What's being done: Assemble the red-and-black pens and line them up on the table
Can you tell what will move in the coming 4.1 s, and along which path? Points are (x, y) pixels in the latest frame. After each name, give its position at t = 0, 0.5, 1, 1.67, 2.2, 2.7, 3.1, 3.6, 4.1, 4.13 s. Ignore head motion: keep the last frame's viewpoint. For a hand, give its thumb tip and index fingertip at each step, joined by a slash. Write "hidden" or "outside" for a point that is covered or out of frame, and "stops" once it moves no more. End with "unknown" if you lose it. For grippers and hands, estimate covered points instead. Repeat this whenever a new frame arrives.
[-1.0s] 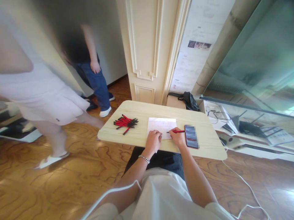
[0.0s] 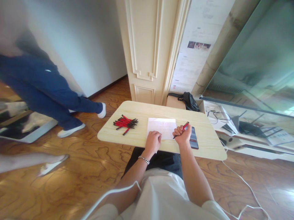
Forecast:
red-and-black pen: (181, 130) (181, 129) (171, 129) (171, 133) (185, 117) (182, 118) stops
left hand: (160, 137)/(163, 136) (160, 137)/(163, 136) (167, 135)/(167, 132) (169, 130)/(170, 129) (156, 131)/(155, 130) (156, 132)/(155, 130) (155, 131)/(155, 130) (147, 132)/(147, 130) (124, 123)/(127, 121) (124, 122)/(127, 120)
right hand: (189, 123)/(183, 130) (189, 122)/(180, 125) (180, 125)/(178, 127) (174, 137)/(172, 137) (186, 119)/(186, 120) (182, 119)/(186, 120) (182, 118)/(186, 121) (181, 116)/(182, 120) (165, 131)/(165, 133) (165, 131)/(165, 133)

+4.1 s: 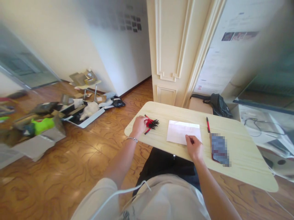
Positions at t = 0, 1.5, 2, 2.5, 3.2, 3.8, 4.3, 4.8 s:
red-and-black pen (barrel): (146, 122) (174, 132) (184, 139) (181, 138) (181, 138) (182, 139) (183, 141) (185, 142)
left hand: (147, 121)/(149, 120) (176, 135)/(174, 132) (186, 142)/(185, 140) (175, 138)/(176, 138) (176, 137)/(177, 138) (176, 138)/(177, 140) (184, 138)/(184, 139) (188, 141)/(187, 144)
right hand: (188, 136)/(187, 139) (188, 136)/(186, 137) (184, 136)/(183, 136) (182, 135)/(181, 135) (196, 137)/(193, 138) (179, 131)/(182, 133) (187, 133)/(184, 135) (186, 131)/(184, 136)

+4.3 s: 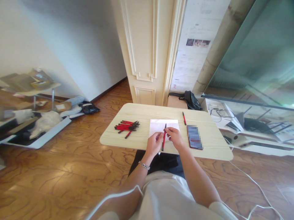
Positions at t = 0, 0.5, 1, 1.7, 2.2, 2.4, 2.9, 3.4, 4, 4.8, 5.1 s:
red-and-black pen (barrel): (164, 137) (165, 139) (166, 143) (165, 145) (165, 145) (165, 145) (165, 146) (165, 145) (164, 146) (163, 152) (158, 153)
black pen grip tip: hidden hidden hidden hidden hidden hidden hidden hidden hidden (168, 124) (160, 130)
thin pen ink refill: hidden hidden hidden hidden hidden hidden hidden hidden hidden (166, 135) (159, 137)
left hand: (164, 135)/(165, 136) (168, 137)/(168, 140) (168, 138)/(168, 140) (167, 138)/(169, 141) (167, 138)/(168, 141) (167, 138)/(168, 140) (166, 138)/(168, 140) (167, 139)/(168, 140) (167, 139)/(167, 139) (166, 143)/(166, 142) (160, 143)/(160, 142)
right hand: (167, 129)/(164, 132) (165, 128)/(164, 133) (167, 128)/(164, 130) (167, 129)/(164, 132) (167, 130)/(164, 131) (166, 130)/(165, 132) (166, 130)/(164, 131) (166, 131)/(165, 130) (167, 131)/(165, 130) (169, 122)/(168, 121) (160, 127)/(161, 127)

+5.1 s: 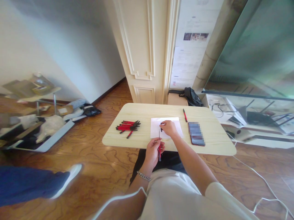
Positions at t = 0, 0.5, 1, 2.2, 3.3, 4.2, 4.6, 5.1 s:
red-and-black pen (barrel): (159, 151) (158, 150) (163, 151) (165, 151) (164, 150) (166, 152) (164, 150) (168, 147)
thin pen ink refill: (159, 135) (158, 135) (163, 136) (166, 134) (167, 129) stops
left hand: (161, 141)/(161, 140) (159, 140)/(160, 139) (165, 140)/(165, 140) (167, 141)/(167, 140) (165, 138)/(164, 137) (168, 140)/(168, 138) (165, 140)/(166, 140) (164, 137)/(163, 136)
right hand: (161, 125)/(162, 125) (160, 125)/(161, 127) (165, 128)/(164, 131) (167, 133)/(166, 135) (167, 136)/(165, 139) (171, 129)/(170, 129) (169, 127)/(169, 129) (168, 143)/(167, 144)

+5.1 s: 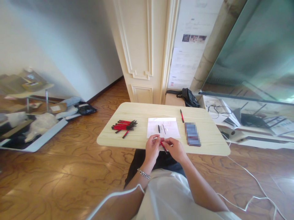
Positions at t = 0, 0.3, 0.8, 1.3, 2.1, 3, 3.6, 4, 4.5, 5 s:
red-and-black pen (barrel): (164, 147) (165, 146) (171, 130) (170, 131) (170, 131) (170, 130) (160, 136) stops
left hand: (160, 138)/(160, 136) (162, 137)/(162, 135) (162, 138)/(162, 137) (158, 137)/(158, 137) (149, 133)/(149, 133) (149, 134)/(150, 133) (161, 135)/(163, 134) (160, 133)/(161, 132) (161, 136)/(163, 134) (162, 137)/(164, 134)
right hand: (165, 143)/(164, 144) (164, 144)/(163, 143) (171, 129)/(171, 129) (172, 127)/(172, 129) (178, 128)/(176, 133) (170, 129)/(172, 133) (163, 138)/(162, 141) (170, 128)/(169, 128) (169, 128)/(167, 129) (165, 129)/(162, 129)

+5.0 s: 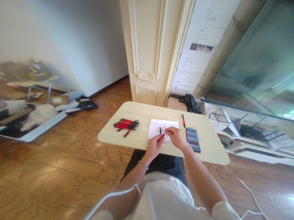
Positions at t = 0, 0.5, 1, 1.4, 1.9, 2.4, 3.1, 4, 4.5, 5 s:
thin pen ink refill: (166, 132) (166, 132) (166, 132) (167, 132) (172, 131) (168, 126) (165, 131) stops
right hand: (167, 132)/(164, 132) (165, 135)/(162, 135) (166, 130)/(167, 132) (167, 130)/(167, 132) (170, 127)/(169, 125) (170, 123)/(170, 123) (166, 131)/(165, 132) (166, 130)/(165, 130) (165, 130)/(165, 130) (173, 123)/(171, 123)

